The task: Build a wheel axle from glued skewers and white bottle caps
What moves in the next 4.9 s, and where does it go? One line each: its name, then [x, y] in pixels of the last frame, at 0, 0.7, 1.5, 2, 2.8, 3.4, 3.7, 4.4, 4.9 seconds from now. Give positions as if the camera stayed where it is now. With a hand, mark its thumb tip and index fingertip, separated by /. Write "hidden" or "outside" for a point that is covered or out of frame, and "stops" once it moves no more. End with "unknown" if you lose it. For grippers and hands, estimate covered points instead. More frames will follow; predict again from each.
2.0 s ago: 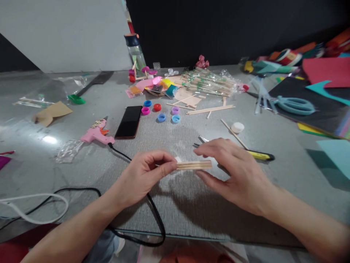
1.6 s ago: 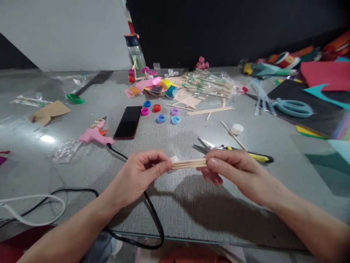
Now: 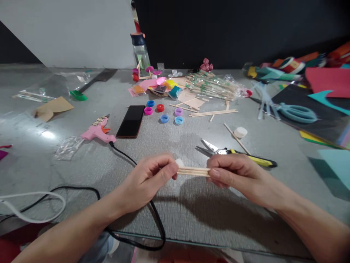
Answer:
bundle of short wooden skewers: [194, 172] [193, 173] [192, 171] [191, 168] [194, 169] [198, 165] [205, 182] [197, 178] [194, 177]
white bottle cap: [179, 163] [179, 163] [179, 163] [179, 163] [179, 163] [179, 163] [177, 170] [176, 174] [178, 175]
left hand: [177, 165]/[171, 183] [181, 166]/[171, 184] [178, 161]/[171, 179] [177, 161]/[170, 177] [177, 161]/[167, 179] [179, 163]/[181, 160] [179, 174]/[184, 168] [178, 180]/[175, 175] [180, 179]/[179, 177]
right hand: [208, 170]/[219, 188] [203, 171]/[216, 186] [204, 170]/[216, 185] [201, 169]/[212, 184] [206, 174]/[212, 183] [209, 165]/[216, 180] [212, 180]/[232, 193] [202, 178]/[204, 183] [200, 176]/[201, 181]

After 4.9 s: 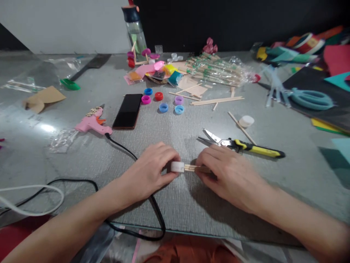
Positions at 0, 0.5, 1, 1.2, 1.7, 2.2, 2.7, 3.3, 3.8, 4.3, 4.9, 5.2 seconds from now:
bundle of short wooden skewers: [195, 169] [194, 169] [191, 168] [191, 168] [191, 168] [192, 168] [191, 169] [204, 159] [197, 148] [192, 137] [192, 149] [197, 150]
yellow and black shears: [231, 145] [231, 145] [231, 145] [231, 145] [231, 145] [231, 145] [231, 145] [231, 145] [231, 145] [229, 150] [227, 157] [223, 162]
left hand: [180, 171]/[178, 169] [182, 173]/[182, 166] [182, 173]/[183, 168] [182, 173]/[183, 168] [182, 172]/[183, 168] [181, 172]/[182, 167] [183, 172]/[183, 168] [196, 167]/[195, 147] [207, 143]/[199, 145] [200, 143]/[197, 142] [200, 152]/[201, 153] [201, 159]/[204, 156]
right hand: [200, 168]/[202, 173] [199, 169]/[198, 173] [198, 170]/[199, 176] [197, 170]/[198, 176] [196, 170]/[198, 177] [200, 169]/[199, 175] [199, 170]/[197, 176] [208, 156]/[206, 164] [240, 141]/[238, 141] [239, 168]/[241, 157] [241, 183]/[229, 146] [238, 186]/[223, 148]

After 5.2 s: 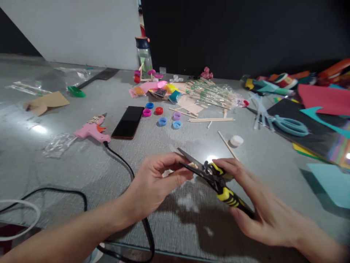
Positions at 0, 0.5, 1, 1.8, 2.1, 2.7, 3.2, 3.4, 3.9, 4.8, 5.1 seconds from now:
bundle of short wooden skewers: [192, 166] [193, 172] [202, 176] [201, 176] [202, 177] [199, 175] [197, 173] [188, 176] [199, 175] [207, 184] [204, 180]
yellow and black shears: [215, 179] [216, 182] [217, 188] [218, 187] [218, 187] [216, 185] [224, 169] [218, 174] [218, 170] stops
left hand: [195, 174]/[198, 172] [195, 179]/[204, 173] [196, 183]/[208, 183] [197, 184]/[204, 188] [200, 183]/[207, 186] [199, 178]/[203, 184] [200, 174]/[204, 178] [195, 169]/[200, 174] [196, 170]/[191, 168] [196, 172]/[182, 183] [201, 178]/[200, 172]
right hand: [229, 204]/[216, 165] [233, 209]/[214, 169] [222, 205]/[212, 163] [222, 205]/[213, 164] [222, 204]/[211, 167] [222, 199]/[212, 171] [222, 181]/[222, 164] [218, 184]/[219, 171] [211, 192]/[213, 195] [220, 189]/[228, 201] [215, 184]/[222, 195]

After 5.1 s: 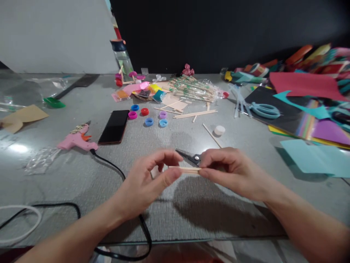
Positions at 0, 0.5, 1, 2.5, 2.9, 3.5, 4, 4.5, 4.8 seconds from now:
bundle of short wooden skewers: [188, 170] [173, 159] [170, 156] [169, 154] [168, 154] [167, 154] [190, 179] [196, 196] [196, 201]
yellow and black shears: [198, 159] [206, 165] [204, 151] [190, 165] [191, 163] [193, 155] [187, 155] [187, 166] [186, 168]
left hand: [183, 169]/[184, 164] [174, 162]/[178, 163] [172, 159]/[177, 161] [170, 155]/[177, 157] [171, 155]/[178, 158] [169, 155]/[178, 152] [193, 181]/[197, 185] [201, 197]/[205, 205] [198, 202]/[201, 210]
right hand: [197, 173]/[204, 181] [213, 177]/[215, 168] [209, 166]/[206, 149] [199, 166]/[192, 180] [205, 170]/[199, 182] [206, 176]/[197, 175] [199, 169]/[196, 180] [201, 178]/[201, 192] [200, 177]/[203, 193]

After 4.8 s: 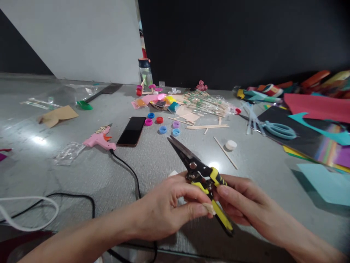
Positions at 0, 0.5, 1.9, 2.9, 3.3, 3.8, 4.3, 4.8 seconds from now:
bundle of short wooden skewers: [209, 209] [212, 196] [220, 222] [208, 192] [208, 193] [185, 166] [182, 176] [186, 181]
yellow and black shears: [201, 175] [202, 163] [202, 177] [201, 159] [200, 162] [205, 161] [211, 159] [199, 168]
left hand: [211, 210]/[214, 219] [220, 199]/[216, 211] [231, 228]/[221, 243] [211, 192]/[211, 206] [212, 195]/[211, 209] [187, 166]/[191, 175] [206, 183]/[195, 172] [213, 190]/[209, 183]
right hand: [214, 186]/[215, 204] [209, 176]/[214, 192] [211, 187]/[213, 207] [207, 181]/[209, 173] [208, 186]/[207, 164] [214, 184]/[214, 166] [211, 181]/[201, 173] [207, 179]/[202, 188]

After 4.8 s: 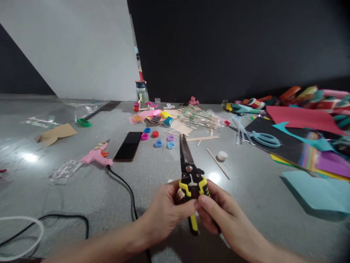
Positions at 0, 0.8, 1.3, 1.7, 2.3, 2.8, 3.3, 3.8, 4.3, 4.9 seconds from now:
bundle of short wooden skewers: [180, 194] [183, 206] [184, 223] [177, 206] [147, 188] [150, 193] [160, 193] [173, 207] [161, 191] [166, 197]
yellow and black shears: [192, 181] [190, 185] [192, 194] [188, 184] [170, 174] [168, 174] [179, 173] [179, 176] [170, 164] [171, 174]
left hand: [205, 202]/[202, 195] [204, 199]/[209, 202] [208, 219]/[216, 228] [198, 195]/[201, 196] [155, 171]/[169, 190] [167, 178]/[174, 190] [189, 195]/[185, 183] [190, 198]/[193, 207] [178, 177]/[180, 193] [192, 203]/[187, 191]
right hand: [198, 192]/[196, 200] [203, 188]/[199, 201] [204, 200]/[194, 212] [201, 191]/[199, 209] [180, 188]/[164, 188] [181, 183]/[173, 200] [190, 184]/[184, 196] [190, 185]/[184, 198] [176, 203]/[182, 165] [188, 206]/[181, 179]

